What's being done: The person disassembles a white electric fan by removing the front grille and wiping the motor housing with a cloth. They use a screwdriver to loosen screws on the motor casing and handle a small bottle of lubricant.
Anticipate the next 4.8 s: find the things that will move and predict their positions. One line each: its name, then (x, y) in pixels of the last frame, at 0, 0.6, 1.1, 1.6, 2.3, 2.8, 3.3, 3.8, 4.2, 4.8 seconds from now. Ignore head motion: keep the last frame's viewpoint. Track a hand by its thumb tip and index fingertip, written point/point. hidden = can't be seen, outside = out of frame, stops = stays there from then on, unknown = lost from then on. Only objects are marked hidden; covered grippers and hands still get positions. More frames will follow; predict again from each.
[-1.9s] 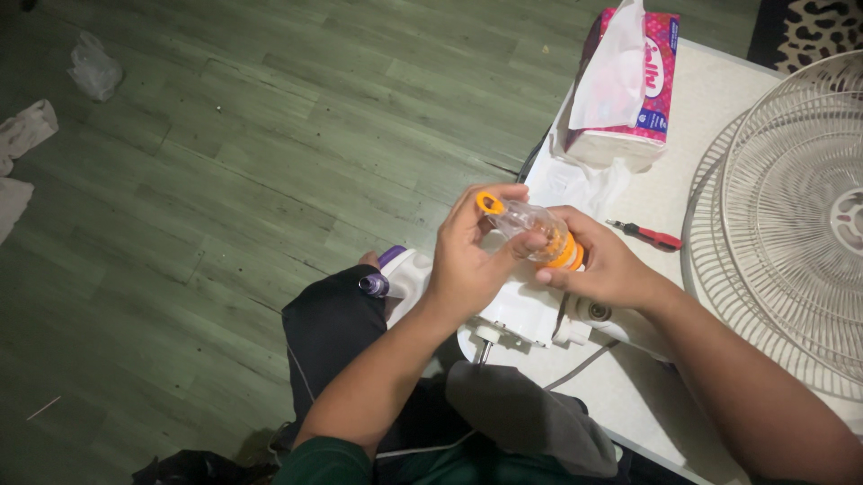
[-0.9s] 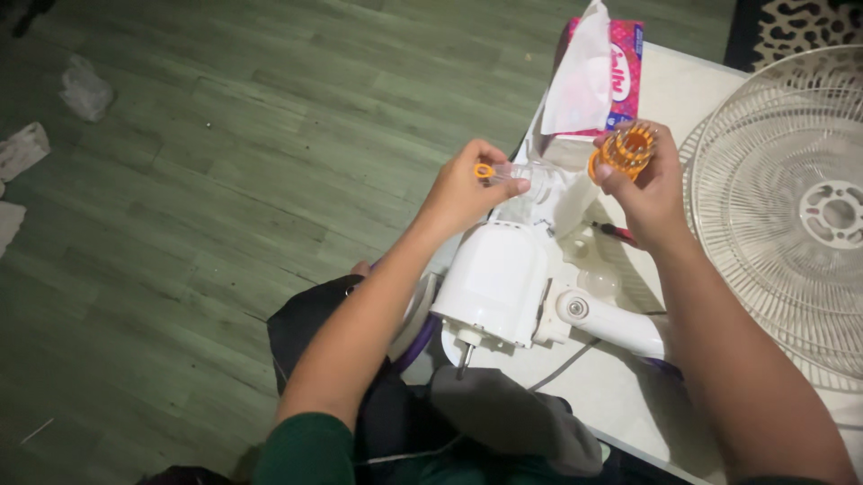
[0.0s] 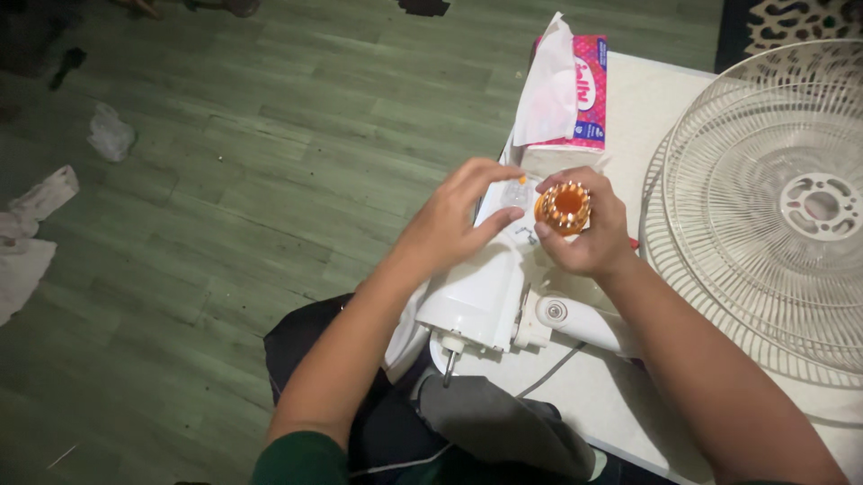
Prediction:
orange screwdriver bit holder: (564, 209) (539, 238) (542, 241) (539, 244) (528, 248) (524, 235) (524, 210) (565, 171) (558, 186) (556, 185)
red and black screwdriver: (632, 244) (632, 244) (632, 244) (632, 244) (632, 244) (632, 244) (632, 244) (632, 244) (608, 232) (579, 218)
left hand: (519, 219)/(518, 175) (517, 258)/(513, 225) (516, 266)/(511, 238) (515, 267)/(506, 246) (506, 260)/(496, 243) (507, 242)/(501, 231) (498, 200)/(489, 196) (443, 212)/(437, 209) (422, 224)/(423, 218) (418, 231)/(420, 223)
right hand: (539, 221)/(564, 179) (515, 249)/(525, 212) (516, 254)/(527, 212) (508, 258)/(525, 216) (508, 261)/(509, 216) (502, 248)/(508, 208) (511, 234)/(510, 185) (551, 186)/(570, 155) (548, 199)/(566, 165) (581, 225)/(582, 214)

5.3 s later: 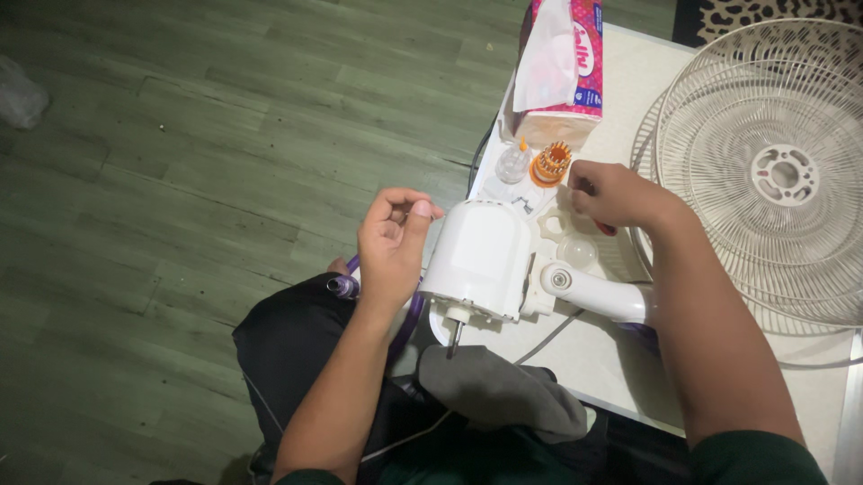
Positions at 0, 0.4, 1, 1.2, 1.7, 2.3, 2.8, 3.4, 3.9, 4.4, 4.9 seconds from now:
red and black screwdriver: (599, 216) (590, 188) (584, 192) (582, 193) (578, 195) (549, 192) (548, 194) (456, 376) (424, 386) (426, 379) (432, 393)
left hand: (424, 206)/(425, 197) (426, 206)/(427, 198) (436, 212)/(435, 204) (436, 212)/(435, 204) (438, 211)/(437, 204) (441, 212)/(441, 206) (447, 218)/(452, 209) (484, 306)/(483, 291) (470, 324)/(470, 311) (465, 327)/(465, 313) (464, 313)/(463, 299)
right hand: (574, 200)/(575, 193) (586, 171)/(584, 176) (578, 175)/(580, 174) (575, 187)/(573, 182) (562, 205)/(565, 199) (544, 204)/(537, 188) (556, 198)/(534, 174) (496, 338)/(481, 237) (487, 354)/(478, 241) (493, 354)/(469, 247) (483, 341)/(476, 231)

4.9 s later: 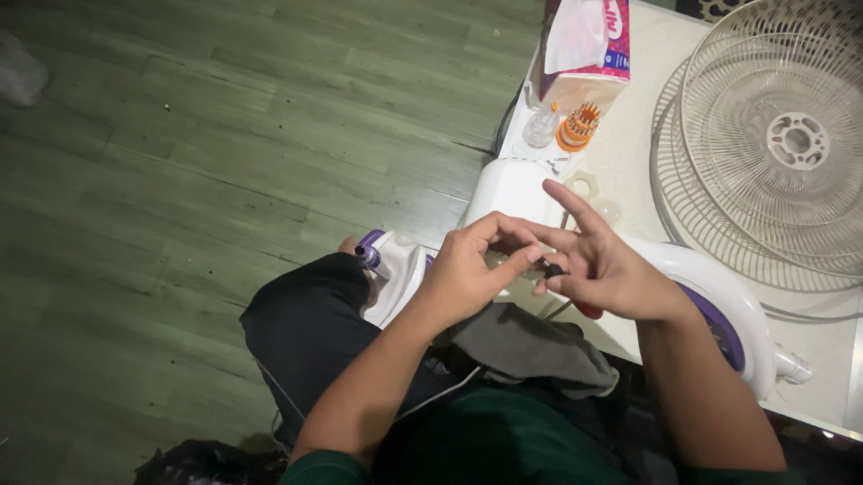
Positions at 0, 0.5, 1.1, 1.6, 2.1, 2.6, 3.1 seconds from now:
red and black screwdriver: (566, 286) (548, 257) (572, 272) (545, 245) (539, 242) (550, 250) (546, 246)
left hand: (535, 254)/(530, 243) (534, 243)/(527, 234) (545, 256)/(540, 246) (519, 230)/(510, 227) stops
right hand: (552, 282)/(545, 176) (549, 270)/(553, 226) (556, 290)/(565, 250) (513, 324)/(495, 302) (515, 317)/(507, 298) (538, 293)/(538, 281) (494, 318)/(495, 300)

